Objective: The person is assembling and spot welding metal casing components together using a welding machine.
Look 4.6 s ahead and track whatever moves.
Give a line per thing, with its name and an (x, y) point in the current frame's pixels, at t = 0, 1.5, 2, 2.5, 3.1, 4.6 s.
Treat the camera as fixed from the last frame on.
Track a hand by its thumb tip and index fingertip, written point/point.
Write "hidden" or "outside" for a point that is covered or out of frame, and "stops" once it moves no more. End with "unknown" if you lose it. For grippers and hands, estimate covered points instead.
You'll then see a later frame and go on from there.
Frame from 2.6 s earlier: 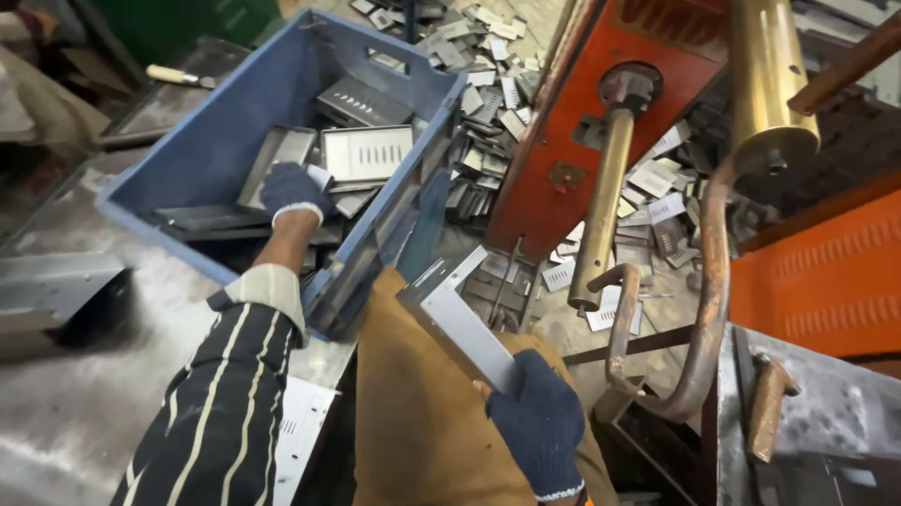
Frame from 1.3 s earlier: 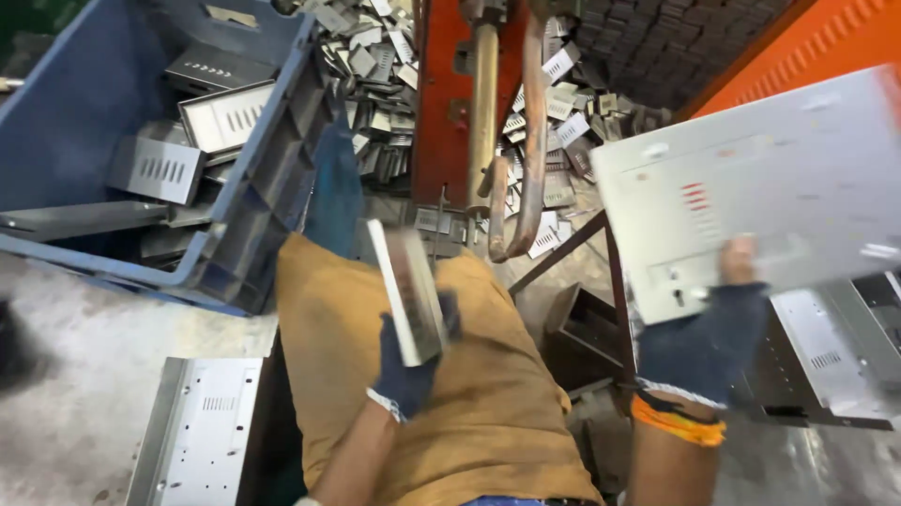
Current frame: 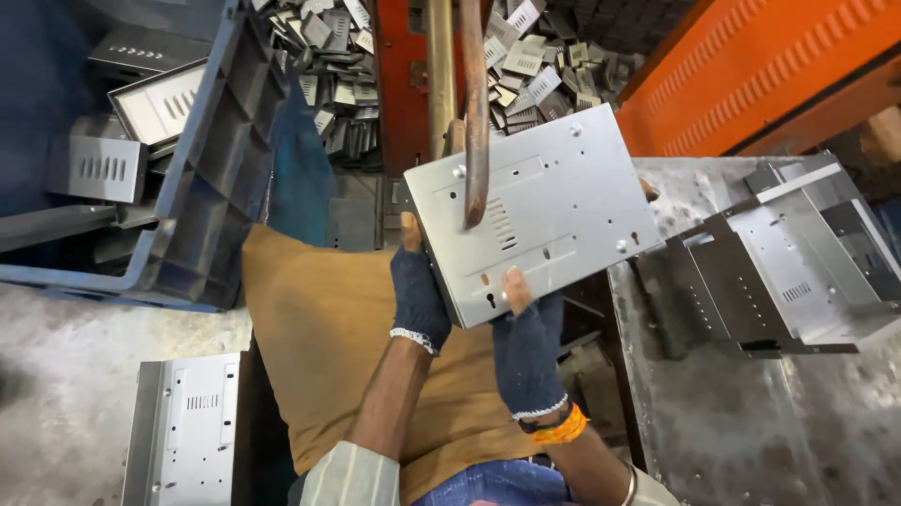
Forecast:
perforated sheet-metal casing body: (532, 211) (527, 125) (521, 166) (525, 153) (533, 142) (483, 134)
small louvered metal panel: (429, 253) (426, 172) (452, 252) (497, 258) (497, 253) (497, 249)
left hand: (404, 220)/(442, 214) (456, 213)/(404, 135) (395, 207)/(397, 165) (433, 221)/(449, 192) (436, 218)/(450, 197) (432, 257)/(401, 201)
right hand: (516, 279)/(532, 248) (507, 190)/(519, 157) (538, 231)/(543, 186) (544, 204)/(557, 162) (536, 206)/(559, 154) (525, 175)/(520, 141)

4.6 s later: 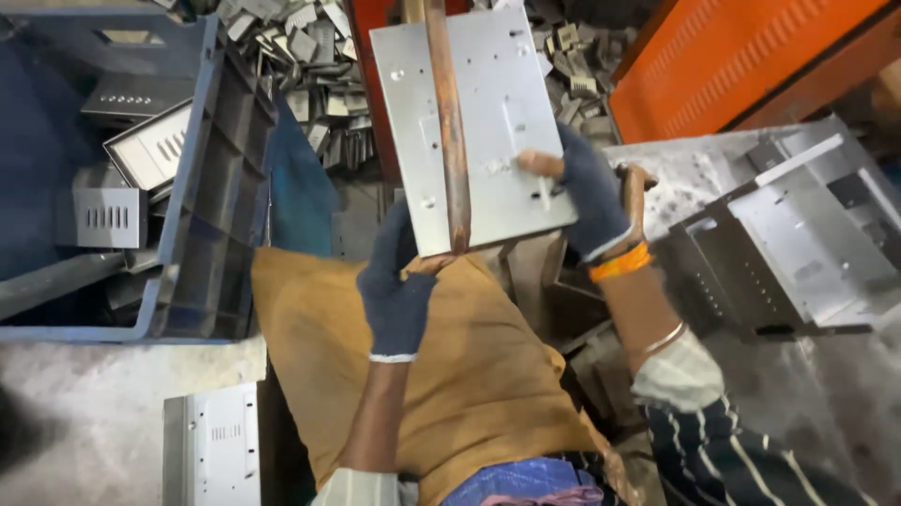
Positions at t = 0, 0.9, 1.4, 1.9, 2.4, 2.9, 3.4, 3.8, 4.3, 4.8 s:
perforated sheet-metal casing body: (472, 129) (435, 146) (490, 236) (548, 169) (559, 177) (569, 216) (496, 306) (446, 259) (374, 171) (377, 165)
small louvered metal panel: (500, 245) (439, 258) (466, 274) (440, 213) (448, 200) (457, 259) (481, 296) (516, 286) (483, 222) (487, 223)
left hand: (436, 260)/(398, 209) (382, 256)/(354, 222) (432, 210)/(400, 183) (461, 233)/(421, 152) (464, 223)/(430, 151) (374, 239)/(406, 201) (397, 308)/(400, 305) (460, 250)/(442, 277) (454, 202)/(424, 201) (459, 210)/(428, 208)
right hand: (520, 166)/(511, 130) (497, 172)/(487, 143) (500, 186)/(511, 190) (486, 173)/(517, 195) (498, 187)/(521, 196) (504, 218)/(535, 241) (581, 274)/(574, 267) (556, 262)/(558, 227) (471, 245)/(491, 162) (474, 250)/(488, 176)

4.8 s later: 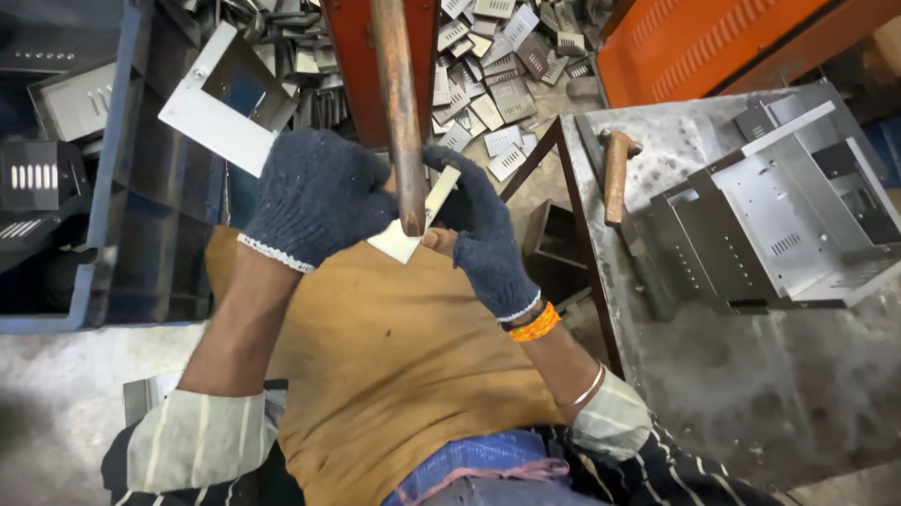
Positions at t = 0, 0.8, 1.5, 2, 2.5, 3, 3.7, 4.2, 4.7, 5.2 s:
perforated sheet-metal casing body: (282, 143) (297, 220) outside outside (812, 214) stops
small louvered metal panel: (434, 208) (455, 247) (894, 190) (853, 187) (741, 253) stops
perforated sheet-metal casing body: (152, 394) (152, 394) (152, 394) (152, 394) (152, 394) (146, 450) (34, 195) (98, 241) outside (483, 135)
small louvered metal panel: hidden hidden hidden hidden hidden (51, 177) (51, 177) (85, 161) outside (279, 250)
left hand: (402, 192)/(369, 189) (412, 212)/(379, 227) (661, 342)/(710, 312) (586, 319)/(638, 296) (303, 315)/(284, 301) (195, 441)/(162, 435) (7, 211)/outside (84, 214)/(68, 206) outside (282, 243)/(335, 232)
right hand: (417, 240)/(435, 153) (485, 188)/(469, 157) (828, 203)/(879, 196) (775, 206)/(821, 180) (379, 318)/(372, 289) (249, 397)/(220, 374) (215, 258)/(256, 212) (258, 297)/(306, 283) (187, 299)/(239, 243) (547, 170)/(537, 137)

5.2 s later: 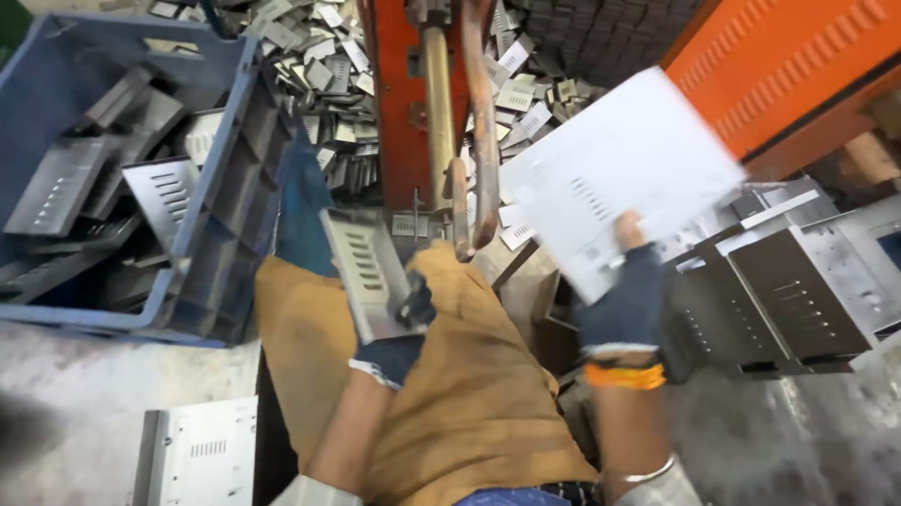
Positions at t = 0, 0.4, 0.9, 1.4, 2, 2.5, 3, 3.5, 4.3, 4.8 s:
perforated sheet-metal casing body: (619, 183) (543, 237) (548, 243) (541, 207) (528, 162) (540, 175) (529, 220) (549, 200) (558, 216) (544, 200)
small louvered metal panel: (366, 274) (433, 300) (447, 290) (437, 261) (429, 200) (442, 220) (481, 312) (512, 295) (488, 308) (510, 296)
left hand: (367, 269)/(413, 265) (398, 280)/(440, 289) (420, 256)/(455, 251) (484, 300)/(413, 235) (462, 242)/(415, 180) (459, 241)/(430, 190) (381, 240)/(406, 213) (456, 253)/(472, 232) (338, 245)/(347, 202) (450, 256)/(462, 224)
right hand: (630, 224)/(615, 199) (546, 292)/(545, 262) (532, 301)/(544, 267) (532, 270)/(541, 239) (515, 220)/(526, 192) (530, 229)/(539, 201) (568, 252)/(550, 224) (571, 229)/(580, 203) (577, 259)/(569, 222) (580, 227)/(572, 197)

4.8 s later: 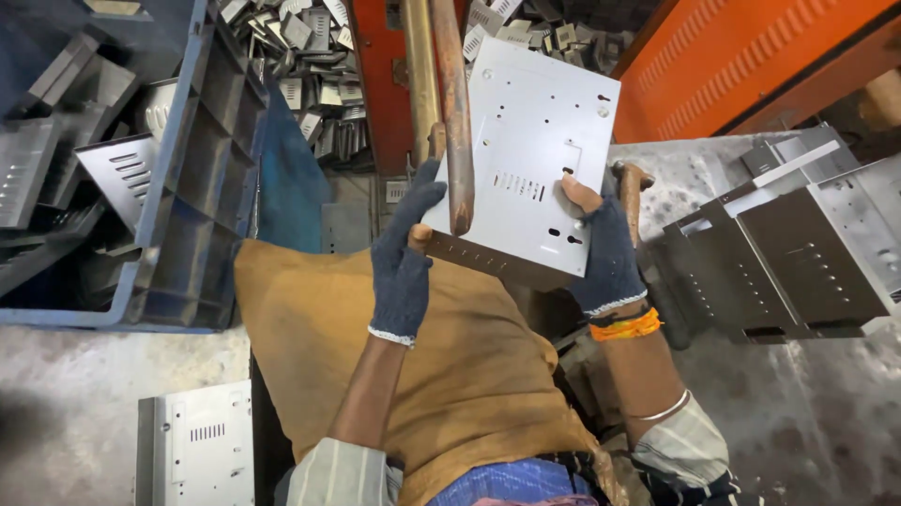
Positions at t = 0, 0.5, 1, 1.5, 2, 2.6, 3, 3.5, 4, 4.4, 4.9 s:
perforated sheet-metal casing body: (524, 155) (522, 144) (513, 126) (486, 125) (438, 144) (481, 161) (562, 202) (554, 182) (567, 201) (481, 315) (368, 188)
small louvered metal panel: (496, 264) (508, 258) (529, 239) (499, 241) (449, 258) (439, 249) (455, 225) (447, 223) (453, 235) (484, 313) (489, 231)
left hand: (427, 224)/(441, 189) (431, 238)/(438, 200) (502, 291)/(440, 191) (450, 263)/(411, 192) (382, 261)/(367, 214) (429, 238)/(375, 218) (469, 233)/(435, 162) (464, 246)/(433, 169) (358, 223)/(402, 177) (384, 288)/(396, 321) (466, 185)/(451, 172)
right hand: (569, 185)/(560, 153) (565, 178)/(557, 146) (564, 133)/(542, 124) (540, 142)/(519, 125) (496, 153)/(482, 132) (541, 181)/(556, 148) (508, 182)/(527, 207) (506, 196)/(530, 210) (504, 195)/(527, 218) (552, 273)/(541, 265) (480, 253)/(490, 181)

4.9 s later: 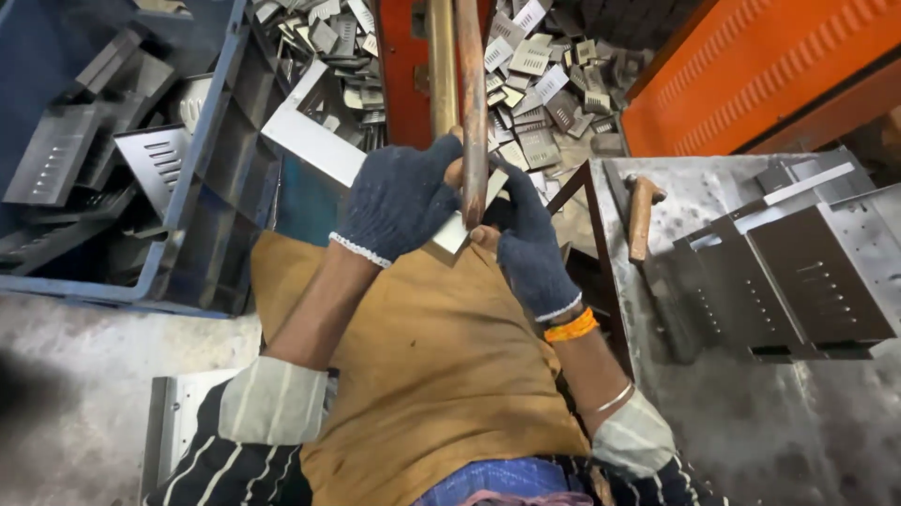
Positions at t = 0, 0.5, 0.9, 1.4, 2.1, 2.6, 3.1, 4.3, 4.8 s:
perforated sheet-metal casing body: (366, 162) (376, 156) (387, 155) (401, 238) outside (807, 209) stops
small louvered metal panel: (479, 211) (483, 214) (497, 207) (507, 245) (857, 240) (785, 251) stops
perforated sheet-metal casing body: (176, 415) (176, 415) (176, 415) (176, 415) (176, 415) (176, 415) outside (323, 239) (476, 50)
small louvered metal panel: (155, 164) (155, 164) (155, 164) (155, 164) (155, 164) (155, 164) (155, 164) (169, 155) (166, 144)
left hand: (461, 169)/(449, 158) (460, 167)/(434, 175) (468, 165)/(449, 166) (466, 208)/(450, 221) (650, 350)/(655, 336) (247, 375)/(226, 368) (228, 420)/(204, 407) (167, 177)/(126, 168) (158, 169)/(136, 167)
right hand: (473, 238)/(486, 169) (476, 238)/(488, 177) (493, 215)/(497, 163) (531, 195)/(499, 213) outside (544, 268)/(551, 279) (177, 438)/(113, 405) (414, 310)/(424, 272) (408, 317)/(436, 284)

